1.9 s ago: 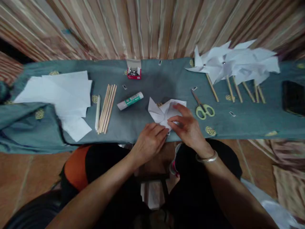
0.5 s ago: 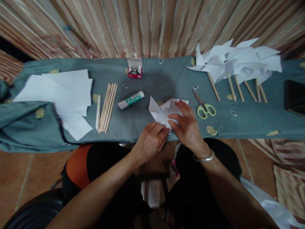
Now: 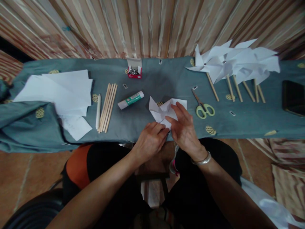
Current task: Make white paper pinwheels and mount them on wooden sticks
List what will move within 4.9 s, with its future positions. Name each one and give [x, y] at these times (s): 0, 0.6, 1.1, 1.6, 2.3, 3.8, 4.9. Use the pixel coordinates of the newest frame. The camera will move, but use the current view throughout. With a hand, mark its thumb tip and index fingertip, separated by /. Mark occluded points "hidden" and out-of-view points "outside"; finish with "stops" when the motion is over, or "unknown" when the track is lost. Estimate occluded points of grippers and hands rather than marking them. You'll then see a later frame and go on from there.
left hand: [167, 135]/[168, 131] [166, 134]/[168, 131] [166, 134]/[169, 131] [166, 134]/[168, 132] [159, 129]/[162, 126] [164, 134]/[164, 134] [169, 140]/[176, 134]
right hand: [170, 124]/[163, 120] [170, 125]/[162, 120] [182, 119]/[170, 113] [171, 121]/[163, 118] [183, 108]/[181, 99] [187, 123]/[181, 117] [175, 122]/[173, 123]

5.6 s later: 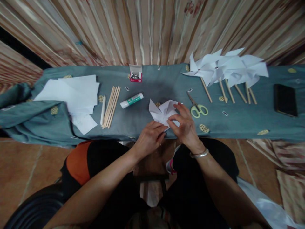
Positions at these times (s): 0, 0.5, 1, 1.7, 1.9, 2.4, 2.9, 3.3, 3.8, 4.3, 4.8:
left hand: [165, 133]/[170, 129] [164, 132]/[170, 129] [165, 133]/[170, 129] [164, 133]/[169, 130] [164, 133]/[168, 130] [163, 133]/[166, 123] stops
right hand: [169, 120]/[168, 121] [168, 121]/[164, 118] [168, 121]/[164, 118] [169, 124]/[162, 120] [168, 125]/[162, 120] [169, 124]/[162, 118] [166, 123]/[162, 120] stops

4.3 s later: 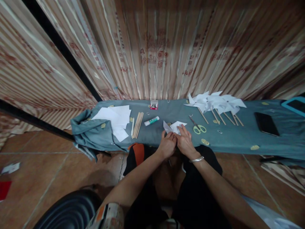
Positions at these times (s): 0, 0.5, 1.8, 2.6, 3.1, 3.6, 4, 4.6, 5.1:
right hand: [178, 137]/[173, 134] [177, 135]/[173, 135] [180, 135]/[173, 133] [180, 135]/[175, 133] [178, 135]/[174, 133] [180, 135]/[174, 133] [179, 135]/[173, 133] [181, 130]/[185, 123] [181, 129]/[185, 123]

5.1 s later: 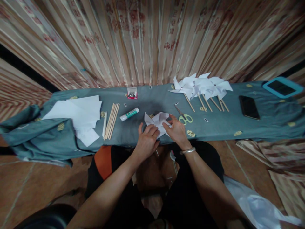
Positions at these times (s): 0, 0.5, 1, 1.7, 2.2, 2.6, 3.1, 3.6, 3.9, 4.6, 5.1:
white paper pinwheel: [158, 123] [159, 122] [161, 119] [157, 121] [153, 122] [152, 122] [152, 122] [149, 120] [147, 118] [125, 110] [102, 108]
left hand: [158, 140]/[161, 133] [159, 137]/[157, 124] [150, 124]/[137, 112] [157, 127]/[155, 124] [155, 125]/[151, 122] [154, 124]/[150, 121] [153, 123]/[149, 121] [151, 122]/[147, 121] [149, 120]/[145, 119] [127, 112]/[123, 109] [104, 110]/[99, 108]
right hand: [164, 123]/[169, 115] [165, 121]/[169, 114] [168, 116]/[171, 110] [167, 117]/[168, 110] [161, 121]/[162, 112] [159, 122]/[160, 112] [158, 122]/[158, 113] [164, 114]/[161, 112] [168, 112]/[164, 111] [150, 109]/[149, 110] [133, 94]/[132, 96]

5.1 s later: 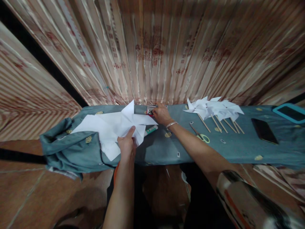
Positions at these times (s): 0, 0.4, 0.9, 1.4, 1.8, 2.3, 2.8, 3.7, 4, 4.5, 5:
white paper pinwheel: [133, 125] [136, 124] [137, 124] [138, 124] [138, 124] [145, 125] [153, 127] [159, 128] [160, 128] [172, 134] [173, 136]
small metal thumbtack: hidden hidden hidden hidden hidden hidden [171, 138] [172, 141] [179, 136] [175, 138] [175, 138]
left hand: [136, 126]/[130, 124] [138, 126]/[132, 124] [139, 126]/[134, 123] [139, 126]/[134, 124] [139, 126]/[134, 124] [147, 127]/[141, 124] [155, 128]/[151, 125] [161, 130]/[156, 128] [161, 130]/[157, 128] [173, 135]/[169, 133] [174, 138]/[172, 136]
right hand: [154, 111]/[152, 113] [151, 112]/[150, 112] [150, 111]/[150, 111] [150, 111]/[150, 111] [155, 112]/[153, 115] [173, 136]/[169, 136] [172, 137]/[170, 139] [172, 141]/[171, 143] [179, 135]/[180, 137] [177, 139]/[177, 141] [177, 139]/[177, 140]

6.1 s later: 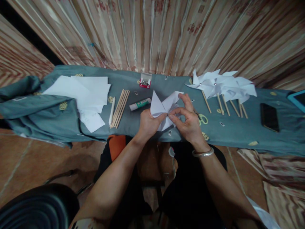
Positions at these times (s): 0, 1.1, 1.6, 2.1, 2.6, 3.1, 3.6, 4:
right hand: [169, 116]/[170, 116] [168, 114]/[168, 115] [168, 113]/[168, 113] [169, 114]/[170, 104] [172, 118]/[170, 111] [171, 118]/[169, 117] [169, 117]/[167, 115] [169, 119]/[167, 115]

